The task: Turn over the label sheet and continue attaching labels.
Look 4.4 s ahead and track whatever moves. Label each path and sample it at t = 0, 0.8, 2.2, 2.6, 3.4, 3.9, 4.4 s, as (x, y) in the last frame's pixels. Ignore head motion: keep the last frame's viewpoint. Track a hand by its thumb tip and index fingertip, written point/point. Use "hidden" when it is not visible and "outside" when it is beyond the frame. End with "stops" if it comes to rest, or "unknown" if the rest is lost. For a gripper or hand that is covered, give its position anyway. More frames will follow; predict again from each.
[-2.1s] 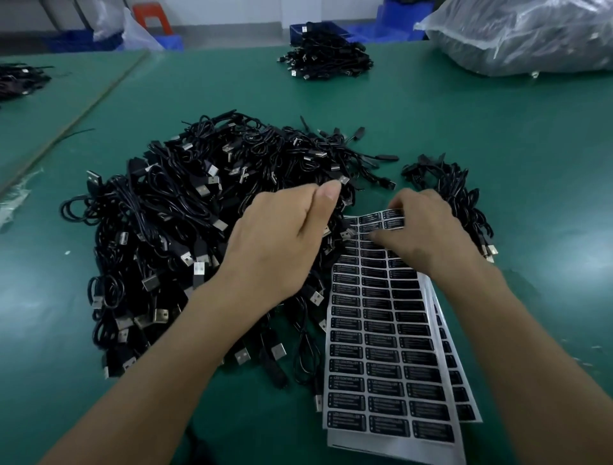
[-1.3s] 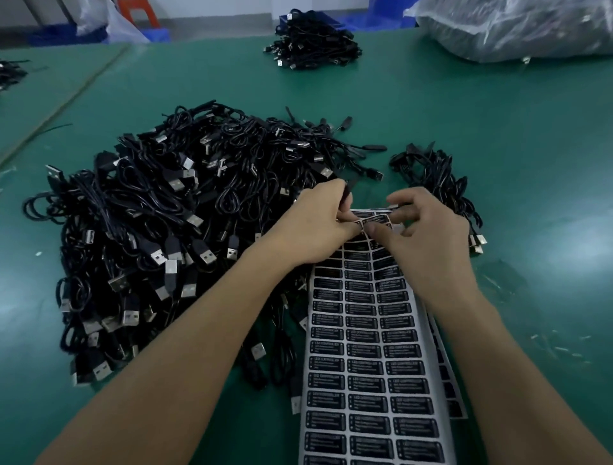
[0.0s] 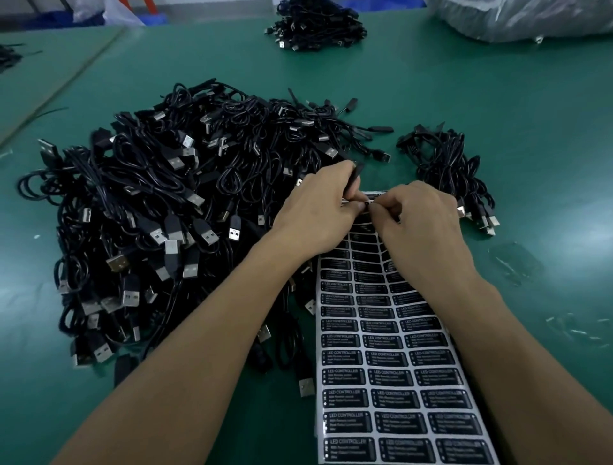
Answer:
black USB cable: (352, 178) (358, 181) (302, 165) (312, 154) (334, 182) (339, 198) (348, 204)
small black label: (372, 200) (411, 198) (356, 194) (369, 186) (368, 175) (358, 178) (361, 180)
left hand: (354, 204)/(344, 198) (360, 203)/(345, 202) (346, 194)/(307, 183) (314, 170)/(315, 182) (322, 198)/(338, 228) (331, 209)/(335, 249) (353, 218)/(357, 221)
right hand: (377, 200)/(375, 211) (419, 185)/(406, 189) (361, 193)/(358, 195) (372, 187)/(371, 197) (371, 181)/(368, 184) (362, 185)/(359, 187) (363, 185)/(362, 187)

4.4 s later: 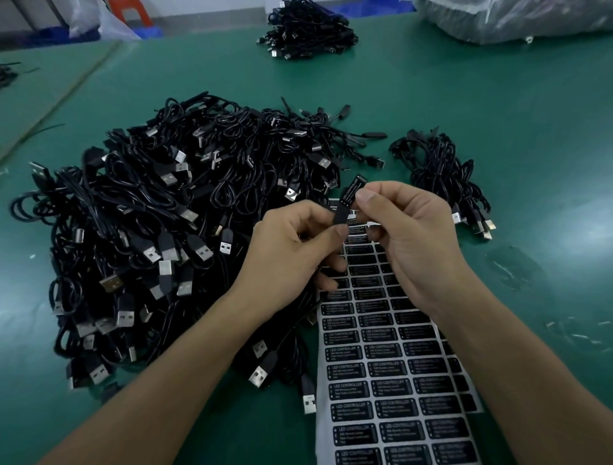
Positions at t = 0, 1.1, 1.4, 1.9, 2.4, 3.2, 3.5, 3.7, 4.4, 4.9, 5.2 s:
black USB cable: (341, 215) (336, 217) (335, 219) (334, 217) (333, 219) (332, 218) (332, 218) (333, 218) (340, 222) (349, 218) (281, 238)
small black label: (353, 190) (342, 203) (341, 204) (339, 204) (337, 205) (337, 207) (338, 206) (339, 206) (349, 213) (354, 213) hidden
left hand: (347, 229)/(351, 232) (343, 226)/(344, 232) (343, 227)/(343, 232) (341, 225)/(340, 233) (340, 226)/(339, 236) (341, 225)/(340, 236) (340, 224)/(340, 236) (340, 225)/(339, 237) (343, 226)/(342, 243) (360, 222)/(333, 260) (279, 165)/(289, 208)
right hand: (355, 196)/(355, 198) (346, 203)/(342, 210) (344, 203)/(343, 210) (342, 202)/(341, 208) (341, 205)/(341, 211) (340, 206)/(342, 213) (336, 210)/(344, 212) (336, 211)/(365, 198) (340, 205)/(338, 213) (363, 175)/(370, 237) (275, 271)/(287, 257)

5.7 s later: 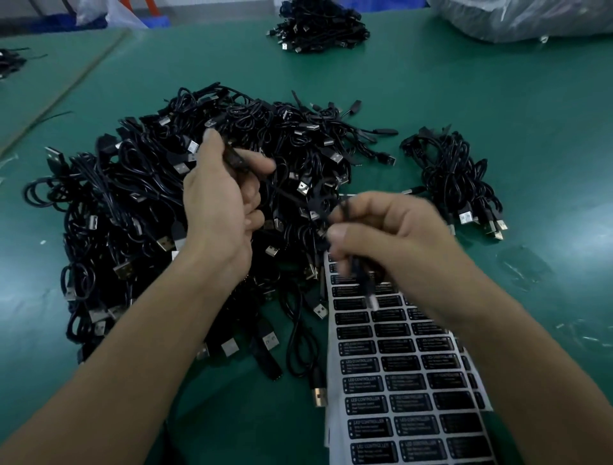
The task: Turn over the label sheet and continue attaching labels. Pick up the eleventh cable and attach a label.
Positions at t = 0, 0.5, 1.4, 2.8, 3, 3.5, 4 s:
black USB cable: (330, 216) (434, 148) (438, 167) hidden hidden hidden hidden
black USB cable: hidden hidden (304, 192) (322, 198) (313, 201) (305, 207) (297, 216)
left hand: (214, 134)/(270, 170) (255, 160)/(275, 175) (299, 198)/(307, 185) (313, 189)/(305, 180) (297, 171)/(304, 195) (288, 173)/(294, 169) (294, 163)/(314, 139)
right hand: (327, 237)/(331, 234) (446, 141)/(443, 166) (293, 148)/(311, 173) (321, 168)/(328, 186) (308, 176)/(317, 176) (313, 185)/(308, 186) (330, 177)/(301, 168)

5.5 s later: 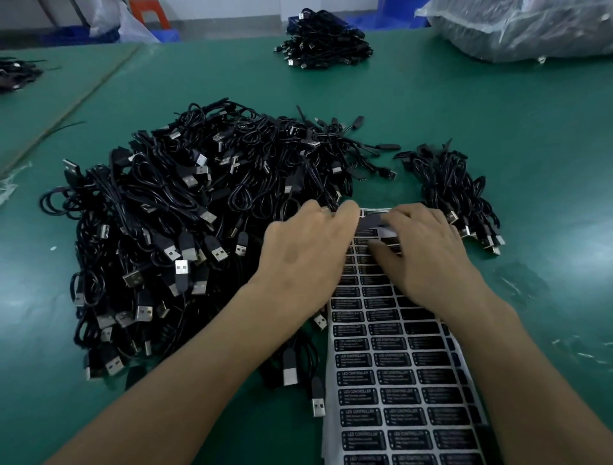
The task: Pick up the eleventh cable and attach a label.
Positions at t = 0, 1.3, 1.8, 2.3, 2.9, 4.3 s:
sheet of black labels: (393, 340) (376, 346) (379, 346) (380, 349) (381, 352) (392, 352)
black USB cable: (369, 221) (361, 198) (360, 197) (358, 194) (343, 186) (336, 180)
small black label: hidden (369, 236) (372, 236) (373, 234) (370, 226) (372, 214)
left hand: (343, 230)/(345, 221) (353, 240)/(350, 224) (377, 227)/(349, 223) (376, 224)/(347, 224) (360, 223)/(336, 217) (364, 202)/(339, 208)
right hand: (371, 241)/(378, 218) (382, 220)/(389, 241) (380, 222)/(367, 239) (378, 226)/(370, 239) (386, 233)/(384, 230) (374, 221)/(374, 220)

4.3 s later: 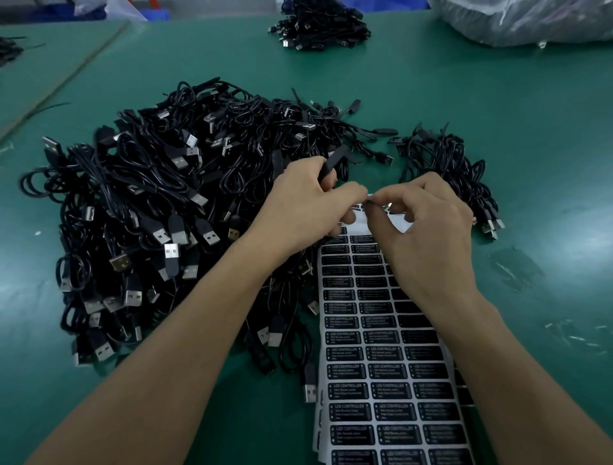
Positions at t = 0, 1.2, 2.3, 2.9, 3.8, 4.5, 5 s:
black USB cable: (331, 163) (350, 203) (355, 210) stops
left hand: (360, 185)/(334, 191) (345, 212)/(363, 226) (358, 220)/(374, 214) (359, 218)/(371, 214) (361, 218)/(370, 216) (363, 221)/(371, 218) (363, 221)/(368, 220)
right hand: (369, 206)/(369, 204) (374, 194)/(368, 196) (366, 194)/(362, 205) stops

